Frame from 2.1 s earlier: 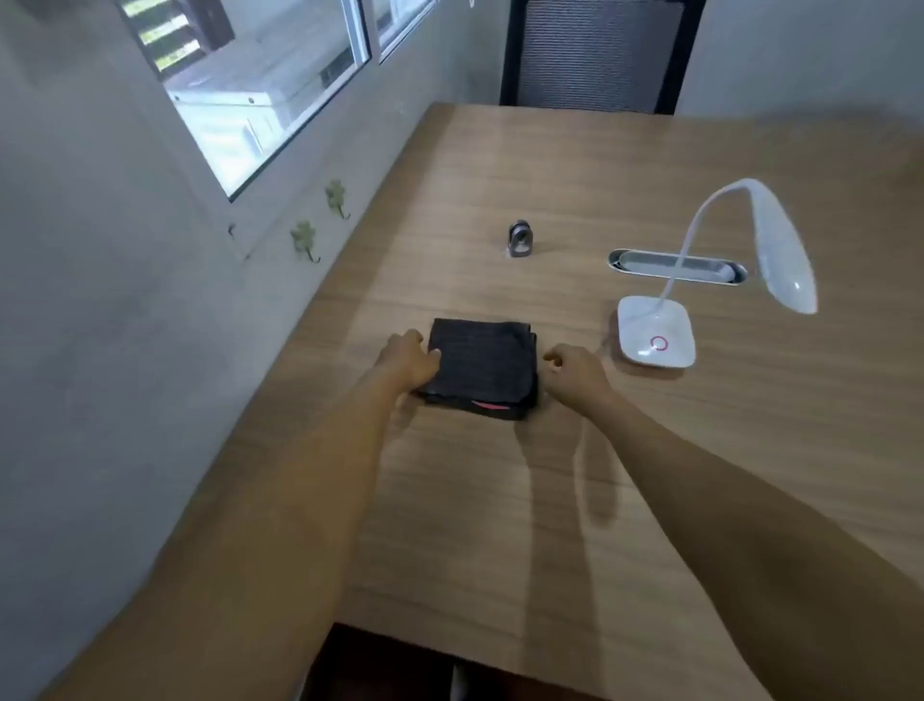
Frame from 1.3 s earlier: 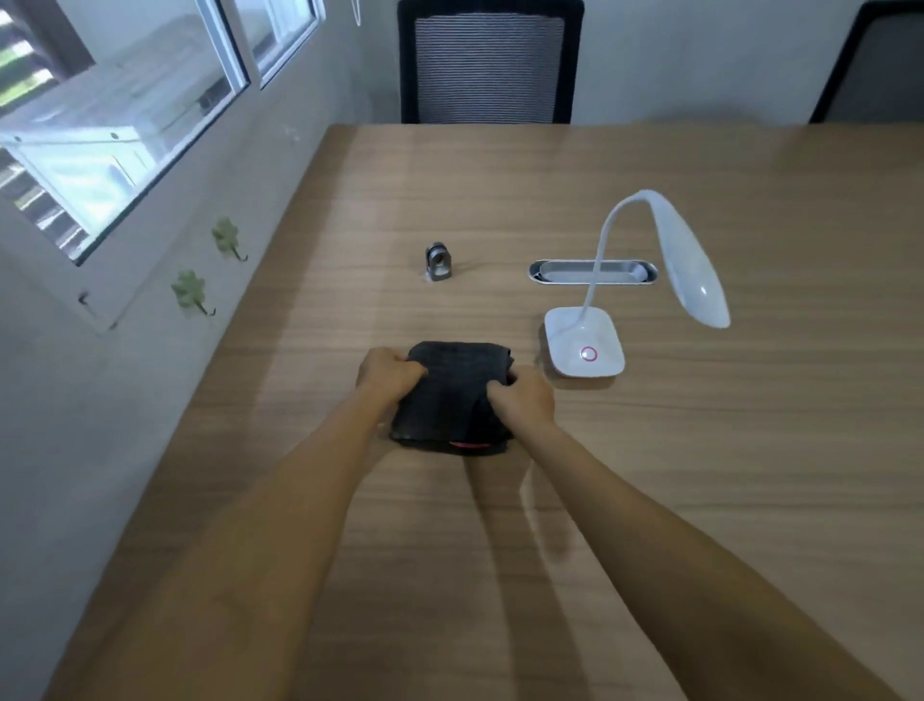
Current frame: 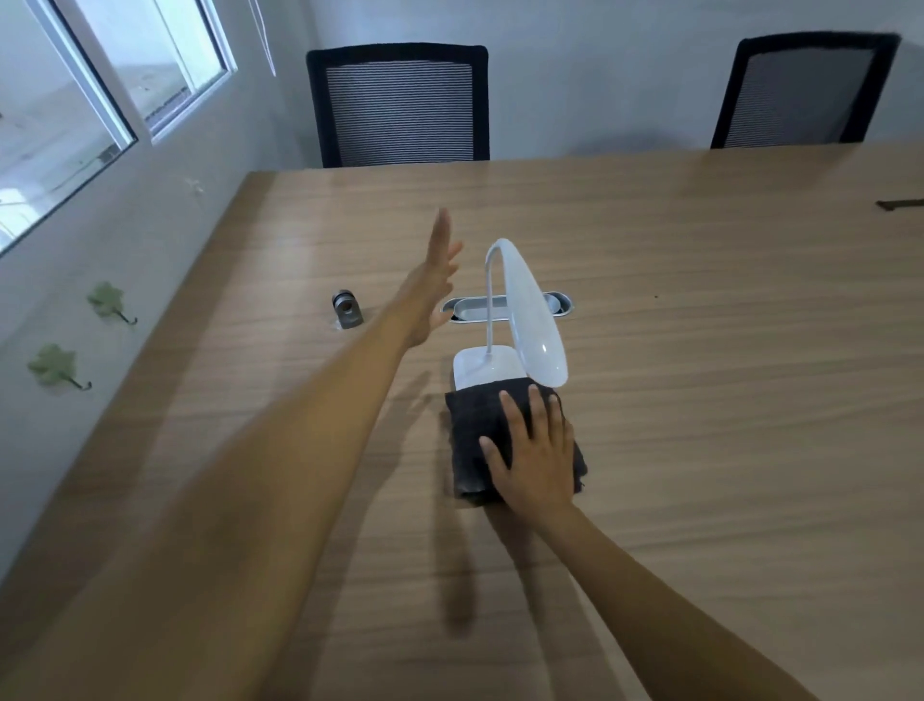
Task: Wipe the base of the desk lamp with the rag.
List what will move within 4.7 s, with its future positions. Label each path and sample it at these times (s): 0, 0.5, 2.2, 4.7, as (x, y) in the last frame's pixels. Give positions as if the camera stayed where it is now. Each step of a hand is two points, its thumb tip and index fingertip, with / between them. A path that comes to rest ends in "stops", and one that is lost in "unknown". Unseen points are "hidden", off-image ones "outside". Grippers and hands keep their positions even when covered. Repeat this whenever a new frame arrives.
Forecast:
white gooseneck desk lamp: (502, 327) (505, 336) (511, 361) (506, 357)
left hand: (444, 206)/(467, 246) (524, 252)/(521, 276) (525, 276)/(531, 286) (505, 270)/(525, 305)
right hand: (487, 436)/(507, 396) (460, 416)/(491, 381) (481, 424)/(498, 388) (479, 416)/(485, 375)

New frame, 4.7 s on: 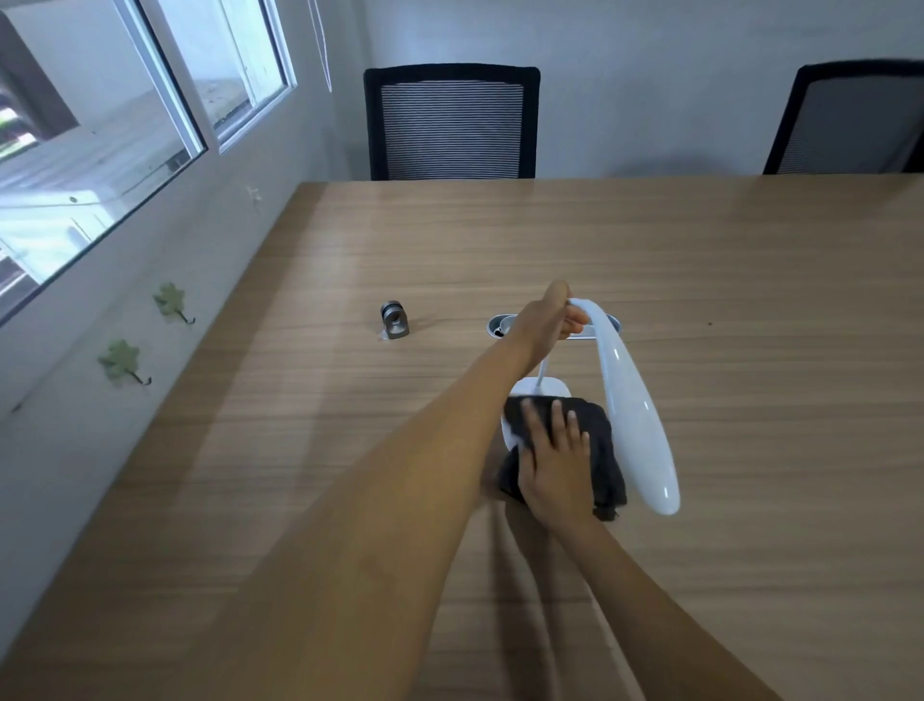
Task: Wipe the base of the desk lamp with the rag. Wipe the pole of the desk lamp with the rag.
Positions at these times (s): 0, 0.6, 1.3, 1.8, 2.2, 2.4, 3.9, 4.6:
dark gray rag: (566, 452) (568, 460) (559, 461) (655, 479) (699, 424) (636, 460) (674, 468) (665, 437)
white gooseneck desk lamp: (570, 379) (578, 381) (577, 385) (580, 396) (579, 402) (563, 408) (566, 395) (565, 393)
left hand: (570, 290)/(589, 327) (576, 288)/(599, 327) (568, 291)/(597, 321) (586, 242)/(586, 276) (624, 296)/(632, 321) (608, 297)/(628, 322) (572, 318)/(572, 324) (572, 316)/(577, 320)
right hand: (531, 437)/(538, 395) (534, 458)/(540, 435) (529, 489)/(517, 461) (672, 433)/(643, 425) (721, 368)/(682, 326) (645, 424)/(594, 390) (681, 437)/(628, 423) (683, 428)/(638, 383)

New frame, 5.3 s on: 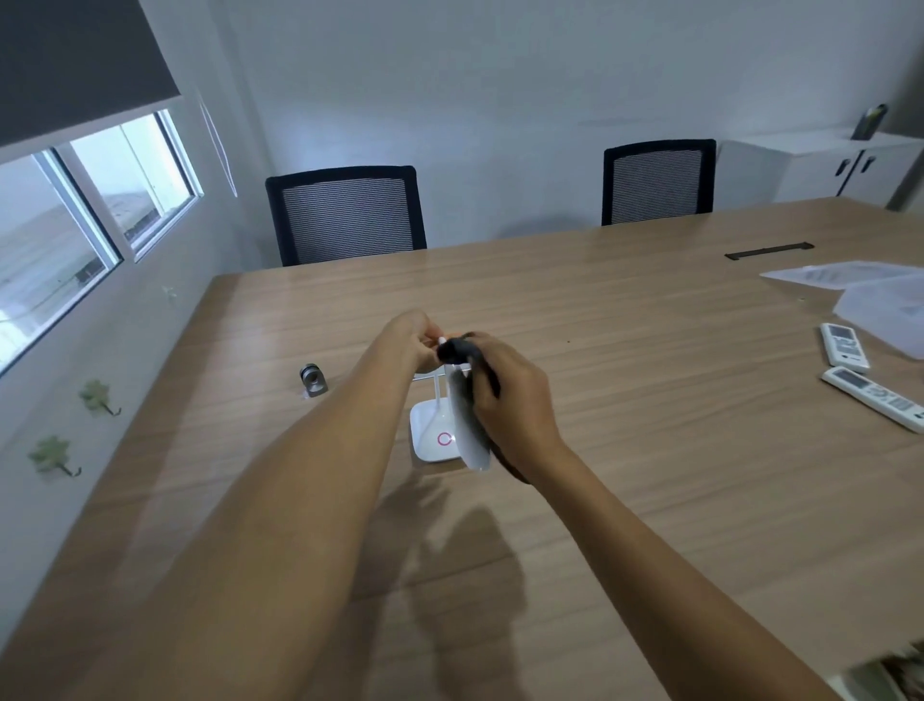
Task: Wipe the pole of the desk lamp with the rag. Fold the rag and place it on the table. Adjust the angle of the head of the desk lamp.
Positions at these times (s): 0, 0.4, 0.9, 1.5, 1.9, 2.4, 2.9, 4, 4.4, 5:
dark gray rag: (476, 383) (464, 454) (488, 396) (538, 535) (521, 512) (468, 520) (303, 551) (246, 559) stops
left hand: (435, 342)/(457, 341) (439, 345)/(447, 347) (440, 342)/(455, 342) (437, 342)/(447, 344) (414, 436)/(425, 425) (422, 524)/(432, 513) (252, 535)/(244, 536) (320, 475)/(307, 452) (401, 511)/(375, 487) (408, 522)/(377, 497)
right hand: (481, 368)/(453, 348) (479, 467)/(457, 455) (494, 378)/(461, 366) (534, 483)/(507, 478) (522, 466)/(507, 457) (490, 469)/(469, 455) (330, 523)/(335, 508) (428, 505)/(429, 512) (507, 508)/(515, 474) (510, 512)/(513, 478)

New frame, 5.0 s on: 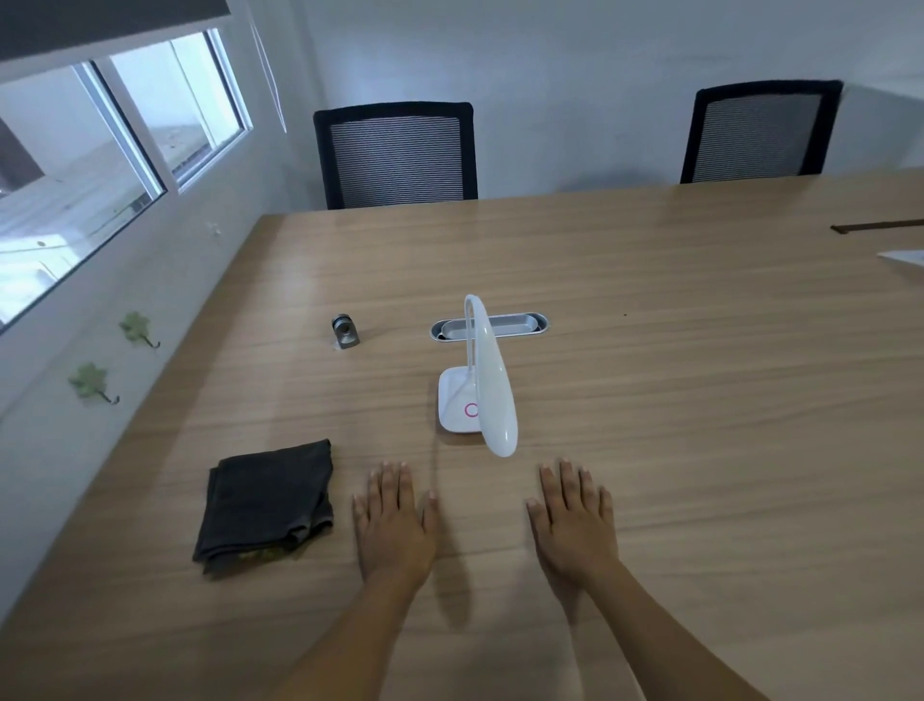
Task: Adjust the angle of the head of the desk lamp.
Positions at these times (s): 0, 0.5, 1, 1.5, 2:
white gooseneck desk lamp: (479, 373) (479, 373) (478, 367) (471, 350) (474, 355)
left hand: (427, 493)/(398, 461) (454, 456)/(439, 418) (473, 446)/(464, 413) (470, 471)/(459, 457) (468, 445)/(452, 412)
right hand: (538, 500)/(546, 460) (538, 423)/(521, 421) (519, 363)/(489, 378) (510, 300)/(472, 308) (519, 322)/(483, 324)

